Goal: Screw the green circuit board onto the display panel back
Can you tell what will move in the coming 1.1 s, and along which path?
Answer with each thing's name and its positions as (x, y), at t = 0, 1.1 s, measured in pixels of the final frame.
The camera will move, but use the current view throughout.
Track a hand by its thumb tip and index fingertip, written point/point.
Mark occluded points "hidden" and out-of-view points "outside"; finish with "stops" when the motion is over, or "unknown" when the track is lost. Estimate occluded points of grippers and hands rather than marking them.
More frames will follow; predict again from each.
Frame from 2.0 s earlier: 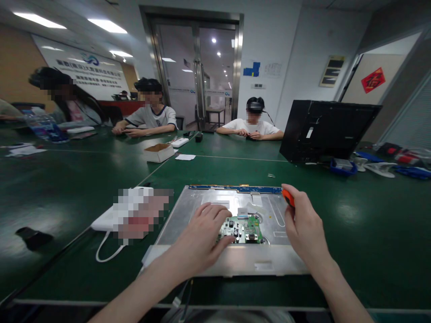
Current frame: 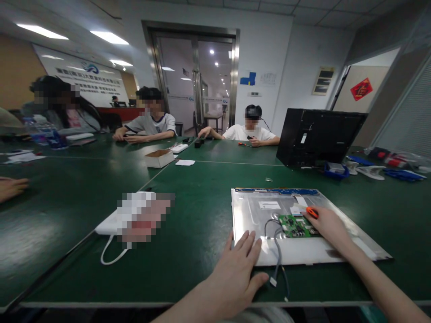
orange and black screwdriver: (312, 213) (348, 228)
silver display panel: (296, 224) (310, 218)
left hand: (269, 274)/(264, 243) (297, 264)/(283, 234)
right hand: (304, 211)/(306, 212) (340, 228)/(338, 229)

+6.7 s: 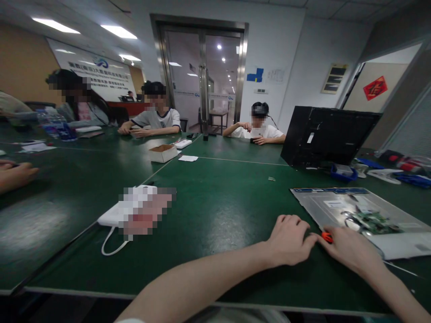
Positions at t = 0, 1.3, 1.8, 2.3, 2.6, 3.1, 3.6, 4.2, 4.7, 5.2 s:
orange and black screwdriver: (327, 237) hidden (346, 250) (309, 254) (304, 252) (294, 245) (278, 225) (268, 213) (230, 211) (248, 215)
silver display panel: (360, 220) (303, 239) (275, 240) (248, 243) (241, 241) stops
left hand: (317, 238)/(308, 231) (269, 222)/(266, 208) (244, 220)/(242, 212) (239, 209)/(232, 215) (291, 279)/(284, 266) (203, 236)/(210, 232) (209, 218)/(213, 219) (215, 212)/(219, 217) (209, 230)/(211, 236) (206, 252)/(210, 261)

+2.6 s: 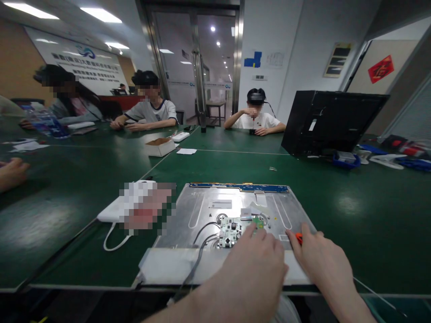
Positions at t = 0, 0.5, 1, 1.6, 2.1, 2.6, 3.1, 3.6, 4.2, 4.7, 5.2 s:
orange and black screwdriver: (299, 239) (289, 232) (274, 214) (264, 203) (226, 203) (244, 205) (256, 204) (256, 203) (254, 212) (244, 240) (258, 197)
green circuit board: (239, 232) (239, 232) (239, 232) (239, 232) (239, 232) (239, 232) (239, 232) (239, 232) (239, 232) (235, 231) (240, 208)
left hand: (284, 266)/(278, 253) (198, 228)/(205, 224) (204, 210)/(208, 211) (210, 204)/(215, 209) (204, 222)/(206, 228) (202, 243)/(206, 251) (206, 198)/(209, 205) (193, 195)/(194, 196) (212, 205)/(213, 205) (211, 204)/(215, 201) (217, 192)/(216, 195)
right hand: (291, 230)/(302, 237) (277, 233)/(277, 220) (267, 218)/(268, 219) (258, 208)/(259, 212) (224, 207)/(222, 207) (240, 209)/(232, 207) (248, 209)/(244, 208) (250, 208)/(244, 207) (244, 222)/(241, 217) (244, 242)/(236, 231) (243, 198)/(250, 199)

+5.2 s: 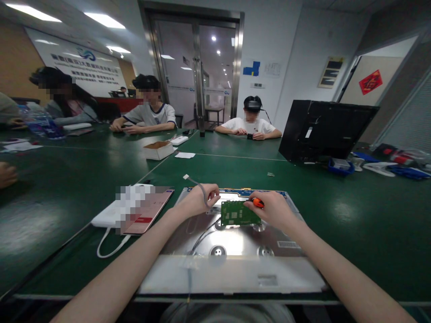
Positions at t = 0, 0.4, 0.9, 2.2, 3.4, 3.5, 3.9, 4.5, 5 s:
orange and black screwdriver: (257, 203) (258, 203) (262, 233) (245, 238) (269, 199) (269, 199) (268, 199) (266, 200) (244, 176)
green circuit board: (240, 214) (239, 213) (242, 238) (237, 239) (241, 239) stops
left hand: (217, 197)/(216, 200) (216, 196)/(216, 200) (216, 197)/(216, 201) (219, 201)/(217, 207) (214, 208)/(211, 210) (214, 207)/(212, 210) (223, 225)/(221, 225) stops
right hand: (243, 204)/(249, 205) (242, 202)/(247, 205) (255, 246)/(257, 239) (235, 262)/(227, 230) (269, 179)/(256, 198) (269, 179)/(256, 199) (268, 180)/(256, 197) (268, 178)/(259, 195) (237, 176)/(237, 180)

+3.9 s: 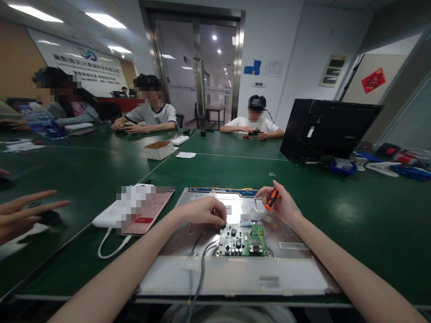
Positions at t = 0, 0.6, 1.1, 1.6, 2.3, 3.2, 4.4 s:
orange and black screwdriver: (271, 200) (269, 201) (246, 176) (242, 185) (236, 191) (231, 191) (229, 194)
right hand: (270, 180)/(257, 198) (270, 178)/(261, 195) (238, 176)/(239, 180) (234, 190)/(246, 171) (230, 199)/(239, 177) (226, 201)/(234, 176) (228, 203)/(230, 175)

